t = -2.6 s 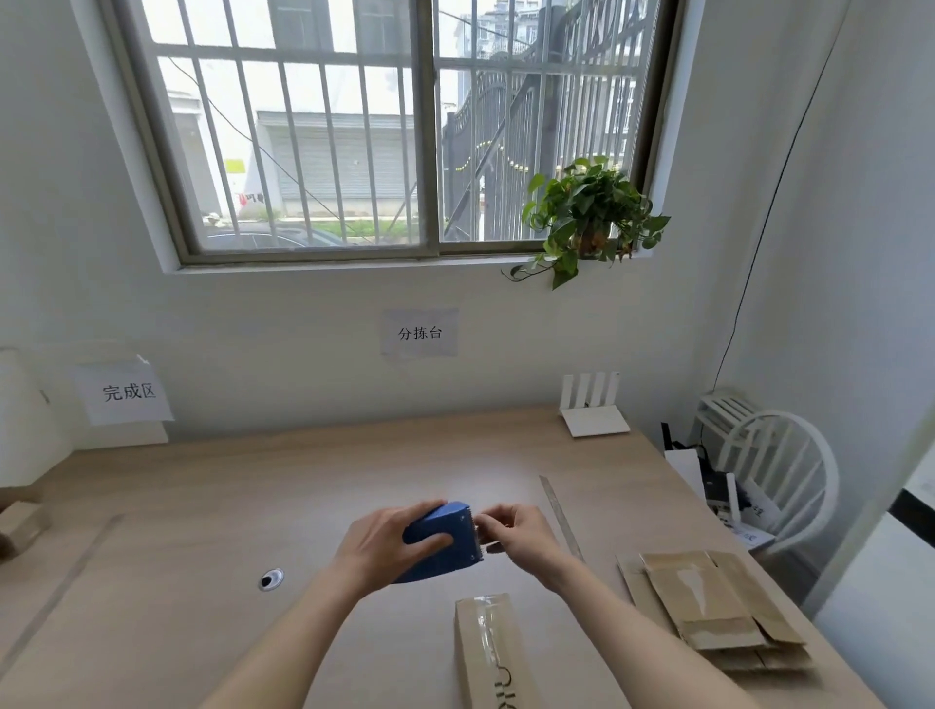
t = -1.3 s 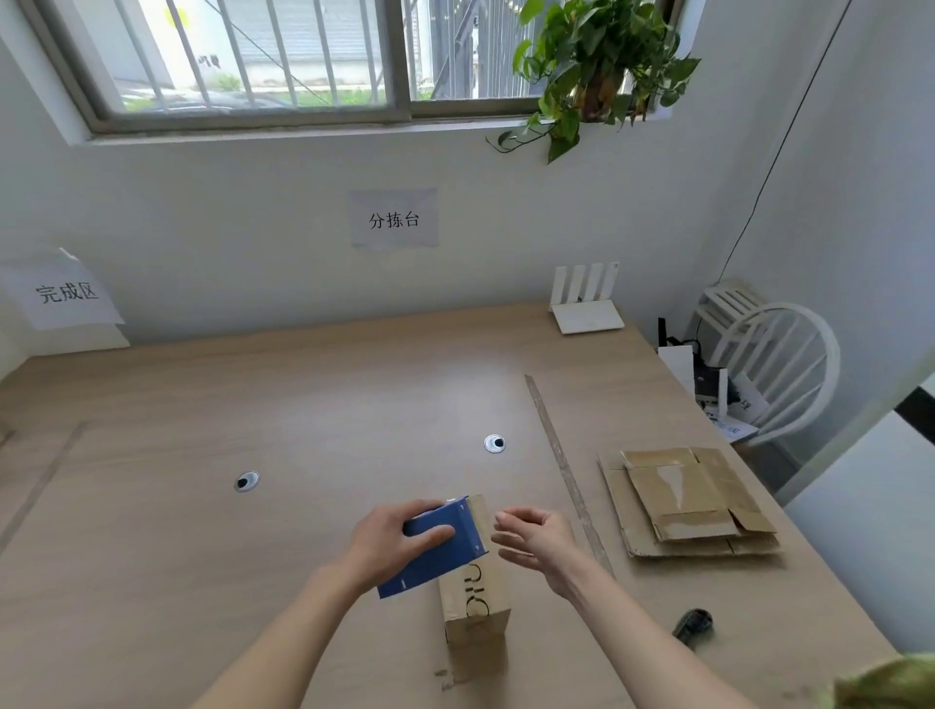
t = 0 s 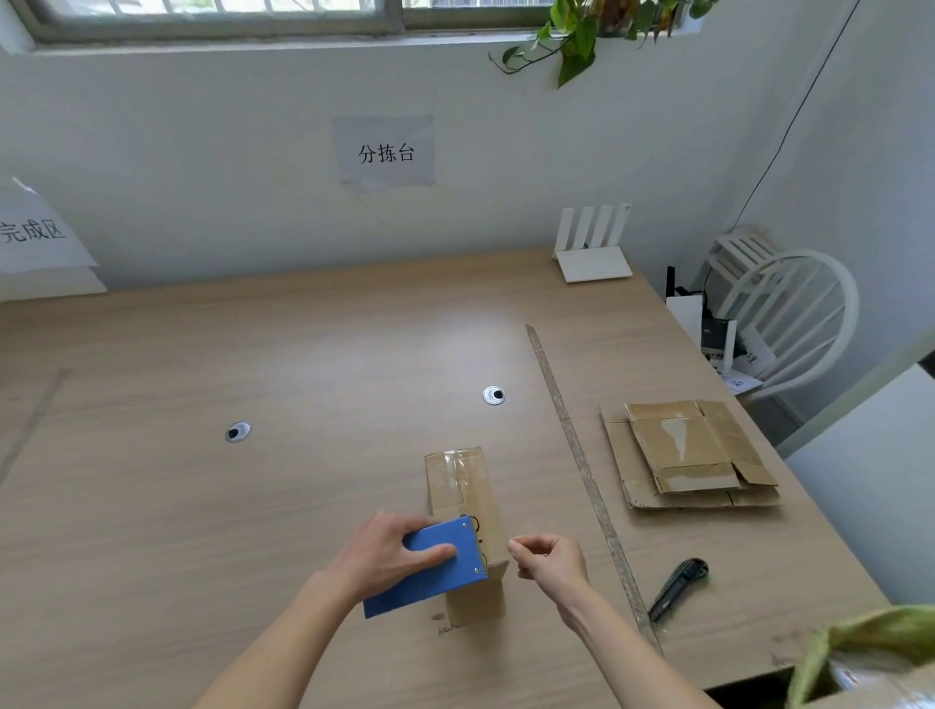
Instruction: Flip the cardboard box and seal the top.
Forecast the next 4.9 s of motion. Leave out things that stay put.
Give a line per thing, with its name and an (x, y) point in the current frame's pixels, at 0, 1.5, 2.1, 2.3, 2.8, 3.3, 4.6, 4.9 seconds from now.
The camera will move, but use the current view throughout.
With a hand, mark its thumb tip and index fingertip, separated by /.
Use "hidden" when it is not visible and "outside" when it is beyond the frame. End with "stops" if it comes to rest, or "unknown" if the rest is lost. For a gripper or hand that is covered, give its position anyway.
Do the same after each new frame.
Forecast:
blue tape dispenser: (427, 566) (384, 583) (373, 585) (375, 581) (369, 578) (354, 583) (359, 603) (357, 598)
left hand: (451, 546)/(451, 529) (413, 561)/(402, 542) (402, 562)/(393, 548) (403, 559)/(395, 545) (399, 557)/(394, 549) (389, 570)/(382, 557) (390, 644)/(370, 597) (425, 582)/(409, 540)
right hand: (511, 551)/(514, 552) (512, 562)/(510, 563) (517, 539)/(516, 518) (434, 539)/(439, 495) (441, 555)/(448, 504) (439, 556)/(447, 506) (430, 590)/(448, 522) (437, 601)/(446, 514)

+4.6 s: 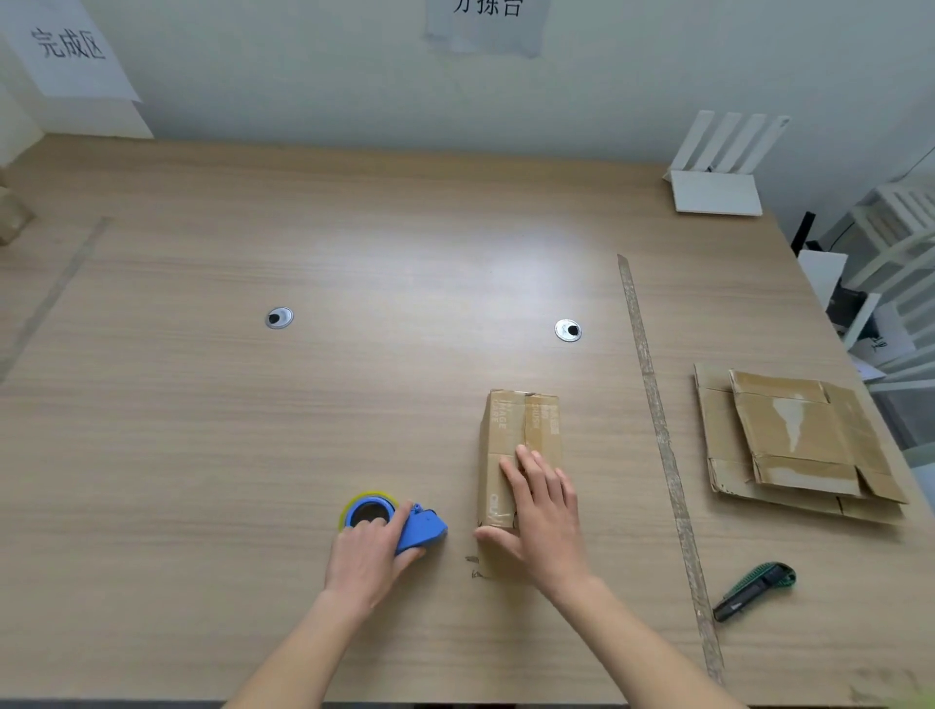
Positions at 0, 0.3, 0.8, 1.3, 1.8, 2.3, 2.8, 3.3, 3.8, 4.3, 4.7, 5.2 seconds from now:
blue tape dispenser: (392, 528) (395, 525) (395, 525) (395, 525) (395, 525) (395, 525) (395, 525) (395, 525) (395, 525) (395, 525) (395, 519) (371, 401)
cardboard box with black writing and white label: (520, 472) (520, 472) (520, 472) (520, 472) (530, 469) (562, 454) (564, 463) (549, 420) (518, 426) stops
left hand: (420, 577)/(404, 523) (473, 528)/(459, 477) (517, 528)/(515, 480) (516, 547)/(516, 485) (520, 531)/(518, 476) (557, 521)/(557, 458) (516, 474)/(551, 411) (560, 448)/(518, 398) (522, 469)/(507, 416) (441, 543)/(420, 501) (430, 521)/(416, 476) (414, 432)/(413, 370)
right hand: (476, 537)/(506, 466) (483, 551)/(507, 457) (547, 543)/(542, 468) (553, 549)/(543, 476) (563, 513)/(544, 471) (555, 471)/(581, 413) (607, 484)/(554, 419) (574, 450)/(577, 406) (544, 462)/(542, 414) (544, 467)/(552, 421) (527, 484)/(523, 435) (439, 393)/(426, 358)

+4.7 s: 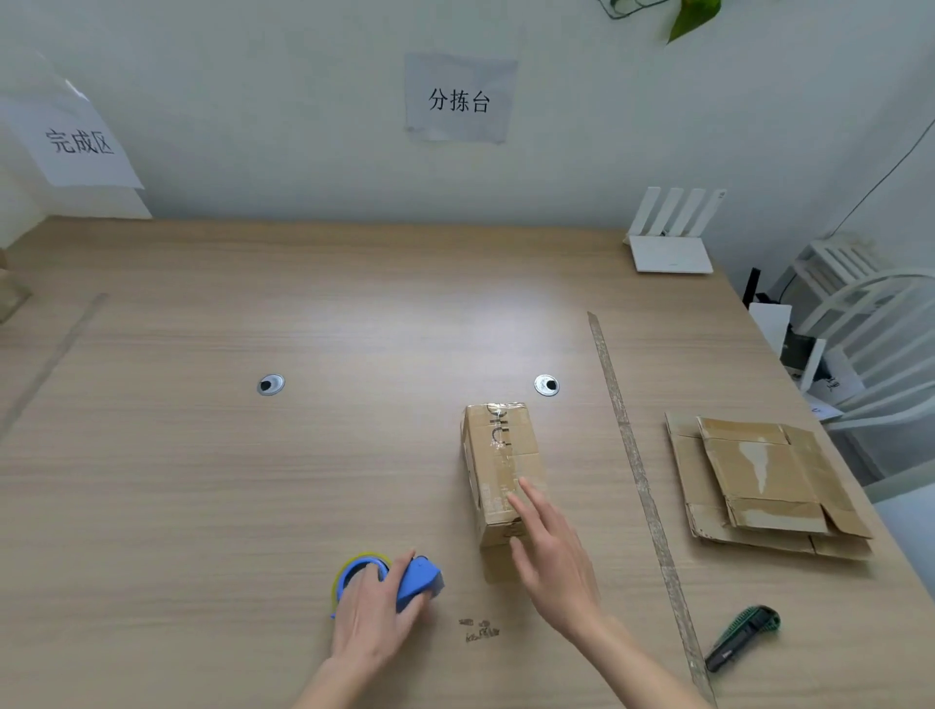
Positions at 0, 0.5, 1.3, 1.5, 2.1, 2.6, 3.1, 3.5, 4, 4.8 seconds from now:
blue tape dispenser: (389, 585) (352, 481) (430, 565) (469, 570) (465, 548) (458, 537) (462, 528) (456, 530) (443, 524) (388, 525)
left hand: (423, 584)/(408, 539) (407, 498)/(405, 440) (481, 518)/(479, 472) (502, 530)/(497, 498) (480, 521)/(468, 501) (471, 517)/(456, 502) (471, 514)/(459, 503) (470, 517)/(458, 501) (461, 520)/(442, 510) (416, 571)/(407, 528)
right hand: (515, 541)/(509, 493) (429, 459)/(416, 426) (556, 506)/(553, 501) (568, 517)/(566, 513) (577, 522)/(572, 490) (563, 517)/(566, 495) (553, 518)/(558, 503) (517, 481)/(514, 448) (482, 514)/(487, 463) (477, 533)/(480, 485)

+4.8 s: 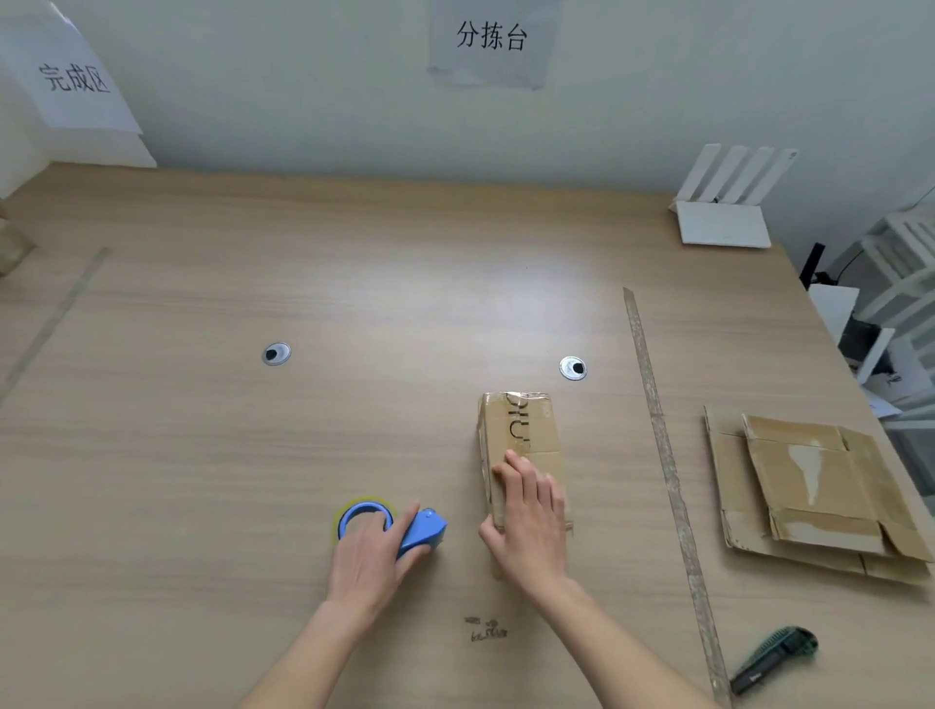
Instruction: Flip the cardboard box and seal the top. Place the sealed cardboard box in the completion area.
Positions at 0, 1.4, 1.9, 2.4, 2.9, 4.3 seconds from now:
blue tape dispenser: (390, 529) (430, 530) (430, 530) (430, 530) (430, 530) hidden
cardboard box with black writing and white label: (520, 468) (524, 473) (526, 471) (529, 466) (532, 374) (370, 237)
left hand: (421, 567)/(414, 520) (502, 545)/(499, 489) (507, 535)/(503, 481) (527, 507)/(507, 453) (533, 421)/(509, 350) (389, 367)/(220, 223)
right hand: (490, 533)/(495, 481) (551, 535)/(533, 472) (561, 541)/(537, 472) (570, 532)/(546, 453) (566, 364)/(570, 340) (477, 240)/outside

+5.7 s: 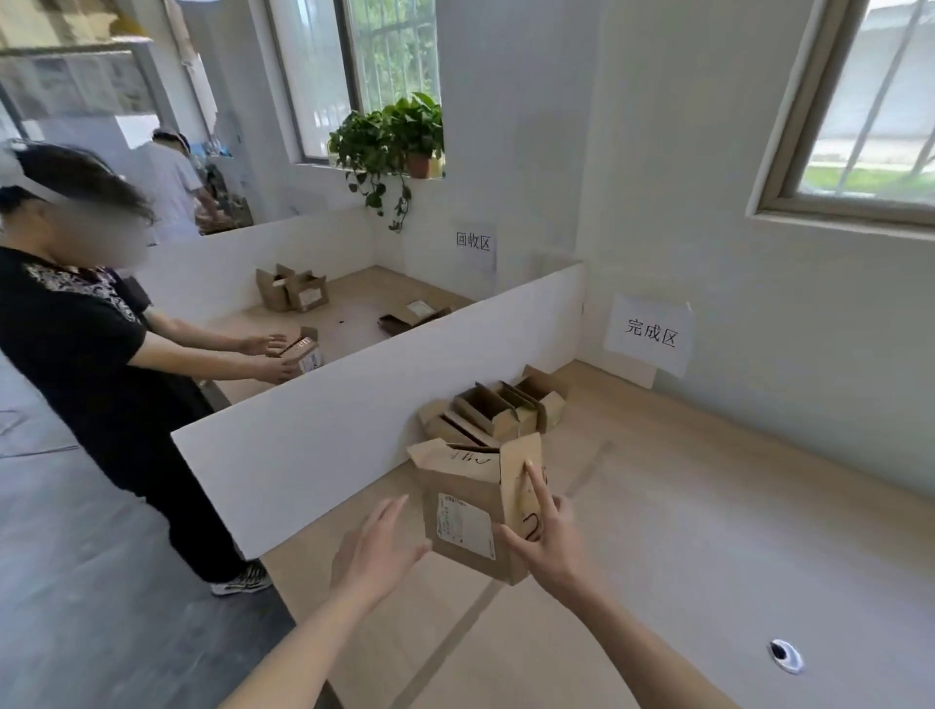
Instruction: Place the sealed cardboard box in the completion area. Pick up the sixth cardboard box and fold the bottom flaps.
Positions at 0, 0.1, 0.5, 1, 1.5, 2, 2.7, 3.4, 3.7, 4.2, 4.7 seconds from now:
cardboard box with black writing and white label: (479, 506) (460, 491) (414, 472) (412, 450) (414, 448) (415, 453) (413, 449) hidden hidden hidden hidden
left hand: (432, 537)/(403, 491) (415, 527)/(391, 485) (378, 508)/(366, 478) (386, 505)/(382, 483) (407, 480)/(407, 450) (421, 485)/(424, 447) (454, 449)/(459, 412) outside unknown
right hand: (493, 525)/(527, 459) (473, 511)/(504, 448) (430, 499)/(458, 453) (428, 497)/(458, 458) (436, 490)/(466, 463) (438, 485)/(464, 456) (477, 466)/(507, 438) unknown

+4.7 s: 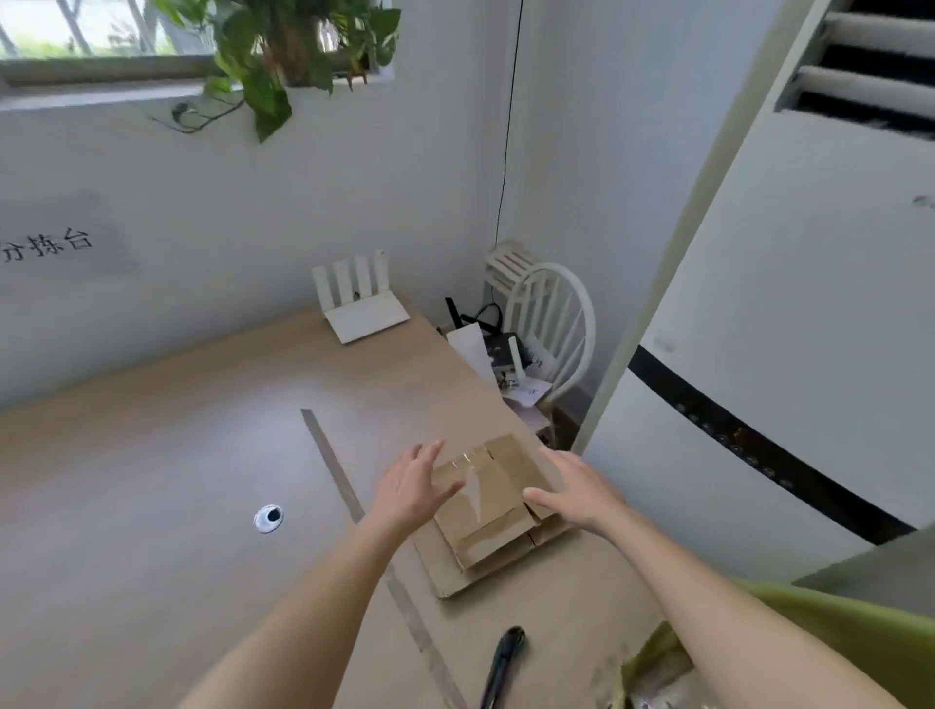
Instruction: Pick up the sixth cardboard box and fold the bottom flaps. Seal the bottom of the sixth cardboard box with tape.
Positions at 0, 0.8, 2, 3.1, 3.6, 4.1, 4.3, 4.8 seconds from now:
small cardboard box with pale torn patch: (485, 501) (477, 488) outside outside outside outside outside outside
left hand: (465, 475)/(440, 433) (465, 502)/(425, 474) outside/(1, 708) outside outside outside outside outside
right hand: (522, 488)/(540, 444) (493, 482)/(518, 444) outside/(215, 588) outside outside outside outside outside

